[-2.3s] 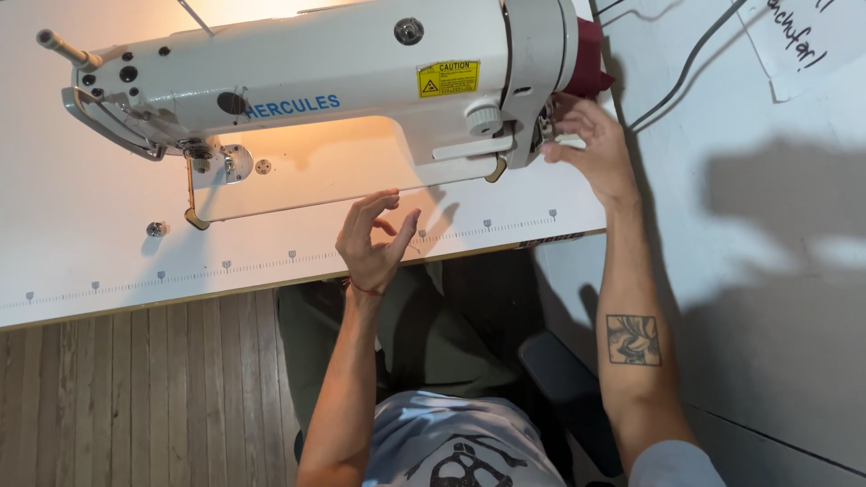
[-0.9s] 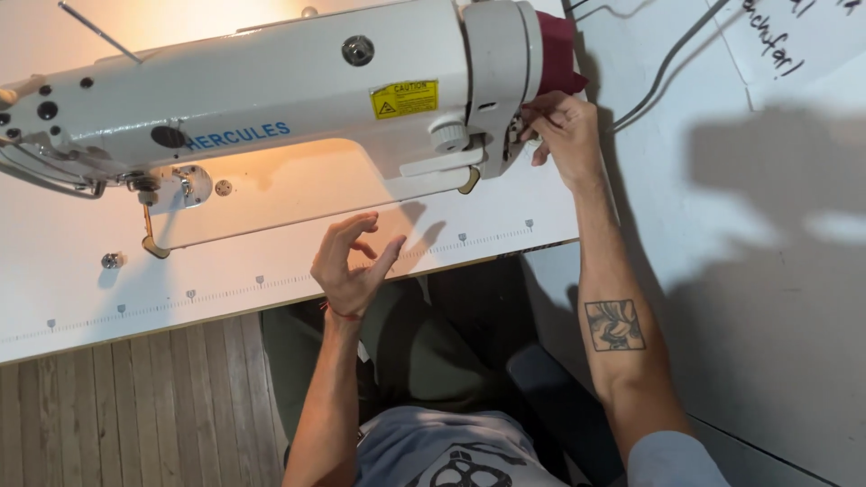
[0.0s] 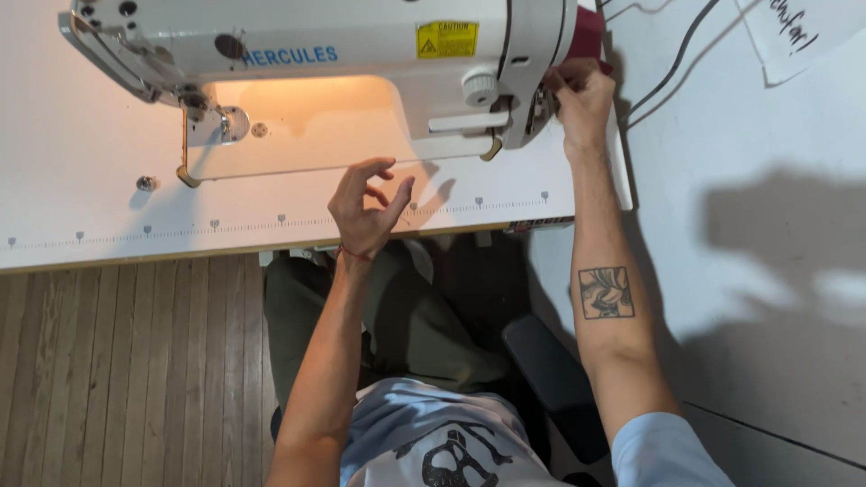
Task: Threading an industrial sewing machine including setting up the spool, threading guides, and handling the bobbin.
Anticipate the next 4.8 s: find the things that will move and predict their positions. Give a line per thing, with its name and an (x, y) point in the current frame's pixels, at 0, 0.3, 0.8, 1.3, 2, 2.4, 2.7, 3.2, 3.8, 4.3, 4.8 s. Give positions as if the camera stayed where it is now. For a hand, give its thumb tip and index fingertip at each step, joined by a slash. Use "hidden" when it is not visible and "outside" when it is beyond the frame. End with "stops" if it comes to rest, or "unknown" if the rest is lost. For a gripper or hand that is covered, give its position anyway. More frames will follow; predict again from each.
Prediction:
left hand: (410, 177)/(391, 161) (409, 176)/(395, 169) (395, 168)/(387, 163) (392, 169)/(383, 162) (392, 169)/(385, 162) (393, 166)/(385, 161) (465, 160)/(456, 145) outside outside (582, 23)/(557, 4) (585, 22)/(563, 9)
right hand: (545, 75)/(550, 74) (568, 70)/(571, 65) (581, 65)/(580, 52) (578, 60)/(575, 49) (573, 58)/(572, 45) (564, 57)/(562, 45) (559, 57)/(560, 45) (558, 51)/(560, 40) (556, 48)/(556, 39) stops

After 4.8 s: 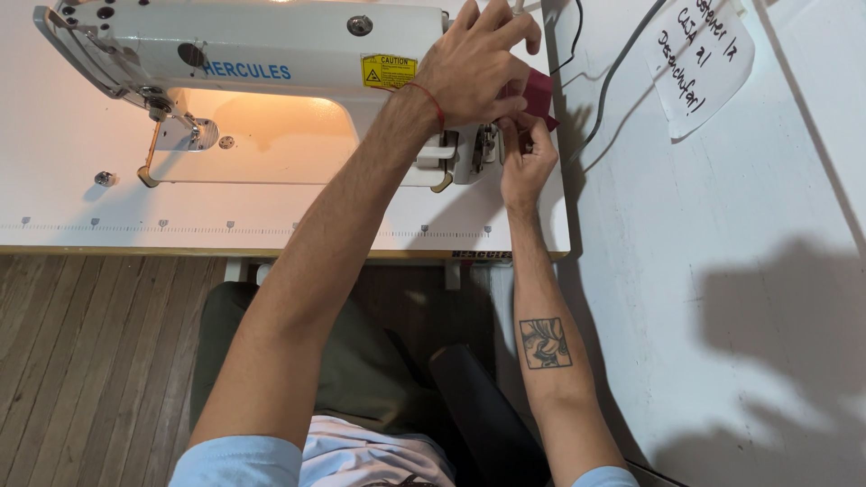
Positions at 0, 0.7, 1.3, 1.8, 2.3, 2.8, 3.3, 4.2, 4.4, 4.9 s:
left hand: (522, 106)/(505, 93) (520, 100)/(500, 94) (516, 109)/(492, 99) (524, 105)/(503, 98) (525, 104)/(514, 97) (527, 105)/(517, 96) (526, 99)/(512, 96) (545, 127)/(519, 143) (538, 136)/(509, 161) (543, 141)/(516, 161)
right hand: (503, 121)/(505, 116) (503, 122)/(504, 116) (505, 121)/(506, 115) (506, 121)/(505, 117) (505, 122)/(506, 116) (505, 124)/(506, 119) (505, 123)/(504, 118) (514, 181)/(515, 177) (509, 193)/(510, 188) (507, 203)/(509, 199)

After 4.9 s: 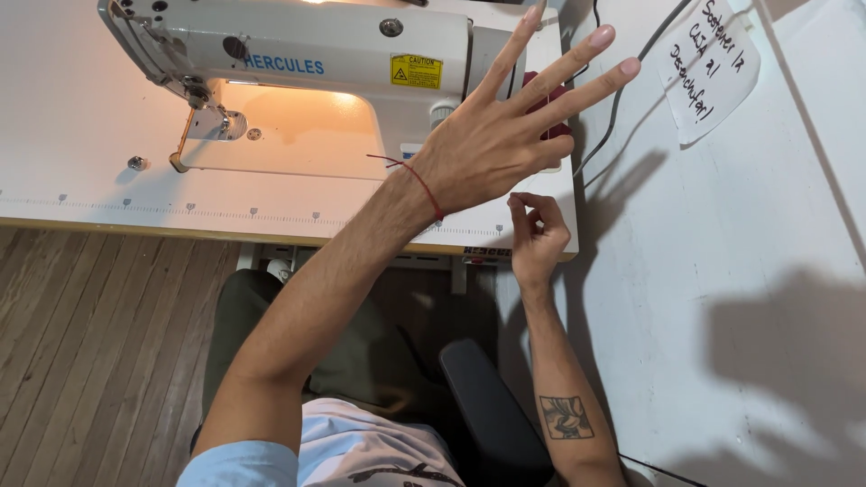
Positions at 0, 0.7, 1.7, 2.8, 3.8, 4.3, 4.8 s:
white thread strand: hidden hidden (522, 153) (523, 136) stops
left hand: (548, 132)/(525, 151) (549, 138)/(526, 156) (526, 114)/(509, 130) (511, 115)/(506, 106) (515, 109)/(508, 104) stops

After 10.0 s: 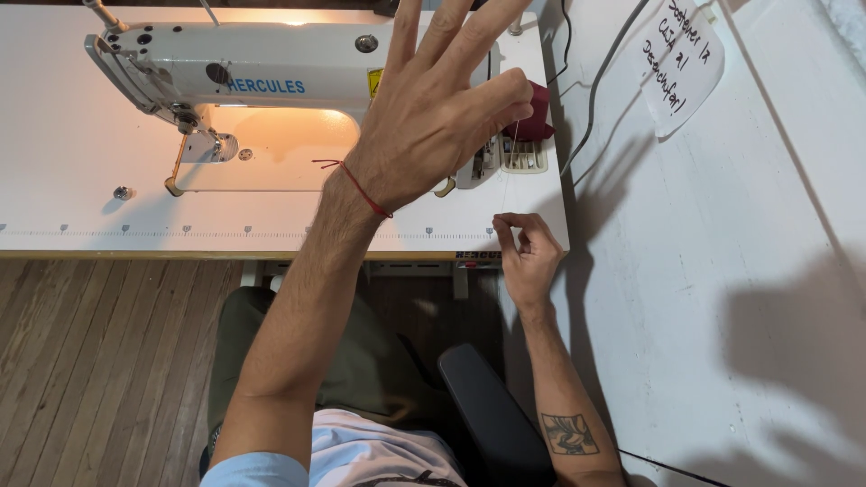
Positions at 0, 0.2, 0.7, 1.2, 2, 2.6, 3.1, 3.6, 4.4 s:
left hand: (511, 109)/(501, 106) (510, 109)/(503, 105) (510, 109)/(501, 108) (503, 116)/(498, 111) (534, 142)/(520, 138) (478, 227)/(461, 204) (457, 242)/(447, 246) (461, 264)/(449, 261) (393, 427)/(426, 379)
right hand: (497, 222)/(498, 218) (500, 220)/(501, 217) (500, 222)/(501, 218) (500, 224)/(500, 220) (501, 226)/(502, 223) (487, 226)/(486, 226) (469, 226)/(480, 239) (458, 216)/(470, 226) (502, 155)/(499, 154)

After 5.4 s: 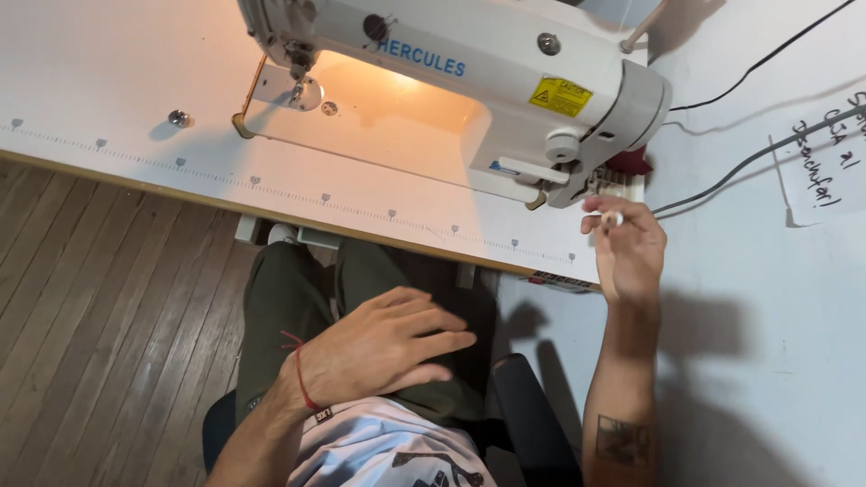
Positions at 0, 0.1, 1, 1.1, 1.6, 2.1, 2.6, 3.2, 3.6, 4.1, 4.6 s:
metal bobbin with white thread: (612, 219) (574, 244) (50, 400) (35, 397) (8, 297) outside outside outside outside outside outside
left hand: (446, 385)/(468, 338) (452, 383)/(470, 335) (47, 410)/(15, 395) (31, 405)/(12, 388) outside outside outside outside outside outside outside
right hand: (613, 222)/(604, 208) (578, 255)/(566, 231) (91, 394)/(87, 383) (62, 389)/(57, 378) (57, 286)/(34, 277) (31, 223)/outside outside outside outside outside outside

